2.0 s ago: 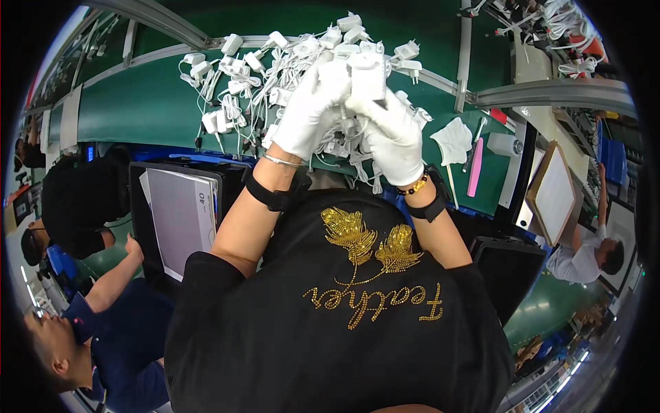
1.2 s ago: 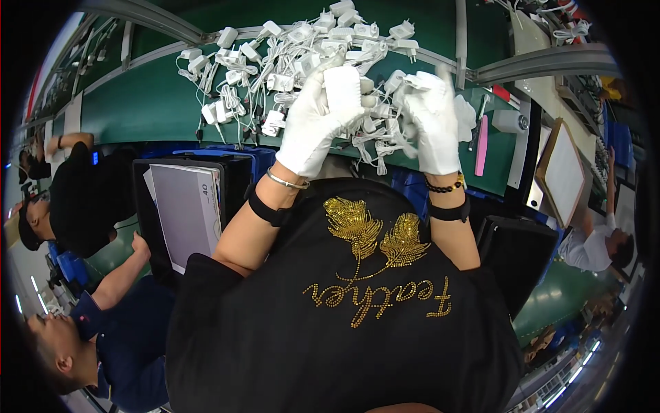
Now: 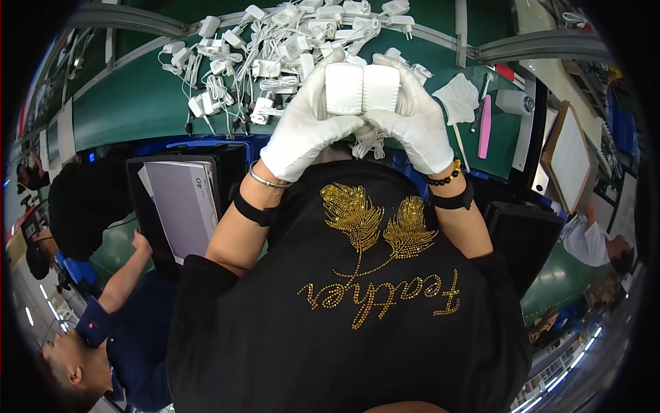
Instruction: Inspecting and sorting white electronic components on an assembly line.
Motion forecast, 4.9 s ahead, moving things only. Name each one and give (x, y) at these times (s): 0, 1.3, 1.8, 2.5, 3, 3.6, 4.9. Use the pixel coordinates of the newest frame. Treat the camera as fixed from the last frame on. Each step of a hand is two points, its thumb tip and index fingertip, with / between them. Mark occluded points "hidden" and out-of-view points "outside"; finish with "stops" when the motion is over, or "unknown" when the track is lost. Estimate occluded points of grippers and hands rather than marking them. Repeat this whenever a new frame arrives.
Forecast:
white power adapter with cord: (344, 89) (334, 109) (309, 102) (360, 63) (339, 30) (349, 22) hidden
white power adapter with cord: (381, 88) (379, 95) (376, 93) (389, 49) (369, 16) (377, 13) hidden
left hand: (362, 123)/(341, 57) (314, 79)/(341, 72) (288, 67)/(314, 79) (354, 132)/(349, 95) (339, 106)/(316, 51) (337, 110)/(311, 66) (461, 197)/(478, 182)
right hand: (369, 115)/(372, 61) (381, 88)/(376, 65) (377, 85)/(373, 66) (419, 50)/(364, 37) (398, 16)/(347, 4) (404, 9)/(343, 5) (591, 319)/(605, 297)

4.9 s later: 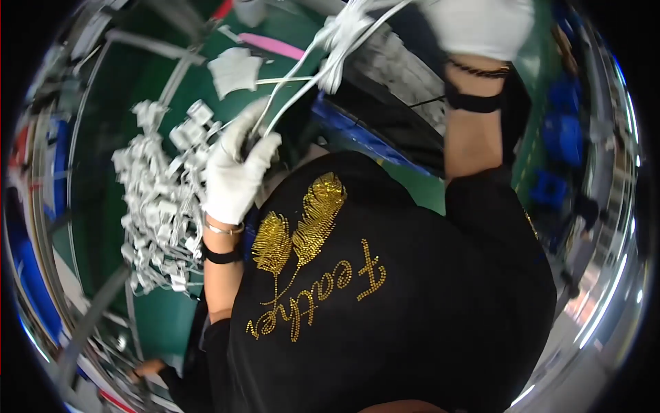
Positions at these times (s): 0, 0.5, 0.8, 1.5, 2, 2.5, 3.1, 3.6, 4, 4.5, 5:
white power adapter with cord: hidden hidden hidden hidden (139, 193) (149, 214) (169, 214) (172, 213) (159, 220) (150, 234) (164, 231)
white power adapter with cord: hidden hidden hidden (209, 108) (178, 127) (156, 172) (176, 166) (178, 166) (161, 168) (147, 199) (174, 188)
left hand: (272, 137)/(266, 109) (406, 92)/(415, 91) (403, 104)/(401, 98) (191, 128)/(180, 133) (151, 188)/(149, 182) (164, 212)/(138, 199) (184, 216)/(154, 200) (183, 218)/(157, 199) (157, 236)/(150, 201) (157, 237)/(146, 222) (183, 226)/(146, 226)

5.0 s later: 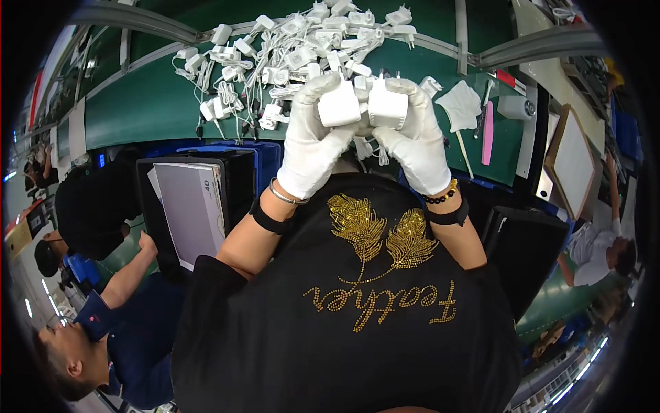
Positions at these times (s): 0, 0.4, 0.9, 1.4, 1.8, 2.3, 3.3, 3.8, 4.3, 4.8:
white power adapter with cord: (338, 105) (348, 113) (349, 117) (351, 120) (340, 108) (328, 100) (426, 118) (448, 154) (460, 269) (459, 296)
white power adapter with cord: (388, 105) (387, 114) (388, 113) (389, 111) (380, 108) (361, 103) (455, 104) (472, 142) (472, 265) (467, 293)
left hand: (355, 131)/(334, 77) (374, 135)/(348, 68) (390, 136)/(352, 64) (391, 128)/(332, 55) (381, 131)/(337, 66) (289, 73)/(340, 67) (336, 85)/(355, 67) (429, 91)/(439, 82) (527, 261)/(534, 251) (495, 263)/(499, 261)
right hand: (377, 133)/(389, 79) (371, 145)/(382, 83) (299, 136)/(335, 49) (467, 115)/(460, 74) (380, 106)/(372, 80) (346, 115)/(384, 67) (479, 107)/(417, 71) (498, 158)/(444, 129) (558, 356)/(567, 346) (468, 290)/(469, 286)

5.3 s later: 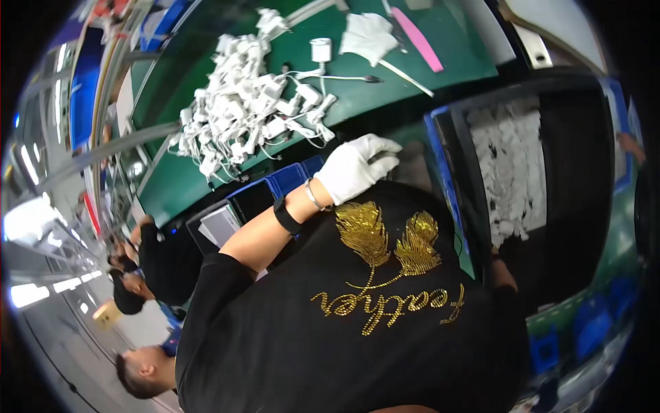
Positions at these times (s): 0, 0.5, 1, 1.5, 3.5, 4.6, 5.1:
white power adapter with cord: hidden hidden (227, 94) (182, 149) (207, 145) (214, 95) (251, 79)
white power adapter with cord: hidden hidden hidden hidden (216, 140) (218, 69) (248, 52)
left hand: (381, 157)/(383, 146) (302, 91)/(303, 80) (236, 95)/(231, 91) (172, 152)/(179, 136) (193, 138)/(198, 124) (256, 126)/(246, 111) (186, 95)/(199, 87)
right hand: (487, 222)/(491, 213) (398, 92)/(406, 66) (294, 81)/(295, 62) (228, 94)/(238, 78) (216, 156)/(199, 129) (224, 46)/(196, 66) (270, 32)/(214, 57)

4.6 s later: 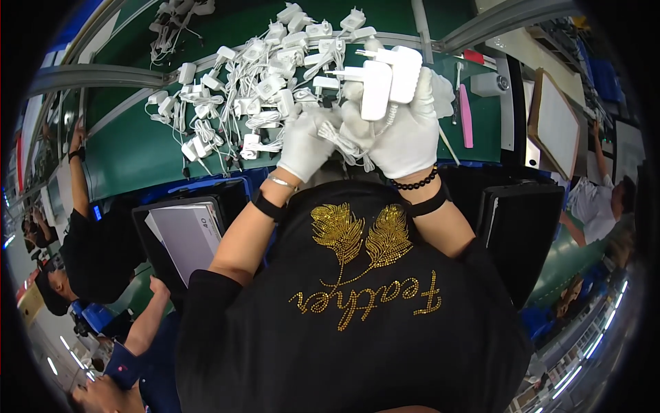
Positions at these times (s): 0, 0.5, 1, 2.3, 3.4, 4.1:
white power adapter with cord: (375, 90) (431, 110) (584, 280) hidden hidden hidden
white power adapter with cord: (404, 74) (457, 96) (587, 292) hidden hidden hidden
white power adapter with cord: (397, 86) (397, 86) (397, 86) (397, 86) (404, 113) (413, 146)
left hand: (339, 129)/(337, 109) (332, 61)/(341, 62) (530, 228)/(542, 234) (333, 109)/(340, 102) (370, 26)/(364, 17) (351, 105)/(326, 54)
right hand: (437, 69)/(369, 46) (479, 99)/(425, 69) (585, 282)/(587, 268) (398, 92)/(420, 73) (398, 132)/(413, 96) (404, 160)/(409, 134)

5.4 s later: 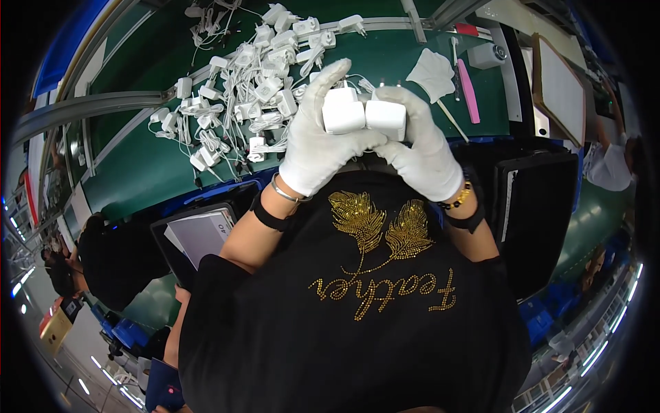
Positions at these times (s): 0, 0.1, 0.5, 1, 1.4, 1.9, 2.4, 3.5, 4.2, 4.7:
white power adapter with cord: (386, 117) (387, 111) (387, 101) (388, 90) (417, 87) (418, 60) (449, 56) (491, 114) (603, 288) hidden
white power adapter with cord: (343, 110) (348, 115) (330, 113) (350, 100) (309, 90) (394, 73) (424, 69) (460, 124) (596, 274) hidden
tangled bunch of white power adapters: (211, 21) (211, 21) (211, 21) (211, 21) (211, 21) (211, 21) outside (365, 12) hidden hidden
left hand: (378, 140)/(339, 69) (381, 137)/(334, 68) (381, 126)/(324, 59) (383, 115)/(302, 47) (353, 99)/(307, 59) outside outside (314, 21)/(307, 8) (333, 114)/(328, 88) (354, 112)/(349, 102)
right hand: (380, 149)/(389, 91) (381, 147)/(394, 80) (286, 140)/(335, 39) (468, 112)/(463, 73) (407, 87)/(414, 60) (440, 58)/(391, 43) (478, 65)/(419, 31) (518, 122)/(465, 81) (602, 295)/(603, 270) (506, 190)/(511, 196)

